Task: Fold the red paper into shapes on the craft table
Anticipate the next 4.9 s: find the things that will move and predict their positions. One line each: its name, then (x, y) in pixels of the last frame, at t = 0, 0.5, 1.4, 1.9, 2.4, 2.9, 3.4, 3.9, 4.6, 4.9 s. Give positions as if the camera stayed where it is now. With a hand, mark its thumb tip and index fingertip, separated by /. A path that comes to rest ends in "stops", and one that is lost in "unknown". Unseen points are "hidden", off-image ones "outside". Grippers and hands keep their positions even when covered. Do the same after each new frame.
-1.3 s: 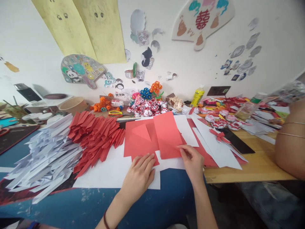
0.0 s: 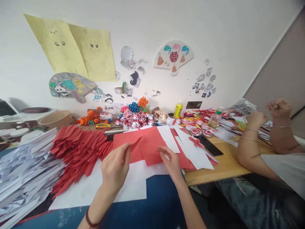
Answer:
small red paper square: (135, 144) (144, 120) (139, 132) (146, 124) (142, 123) (141, 126) (141, 129) (140, 130) (138, 130) (138, 130)
left hand: (129, 150)/(131, 145) (145, 128)/(146, 129) (137, 127)/(134, 123) (147, 137)/(141, 127) (142, 129)/(141, 129) (139, 130)/(138, 128) (138, 129)/(137, 132) (137, 129)/(137, 131) (135, 128)/(135, 129) (135, 128)/(135, 129)
right hand: (161, 151)/(159, 146) (148, 119)/(146, 120) (143, 128)/(142, 130) (151, 122)/(148, 122) unknown

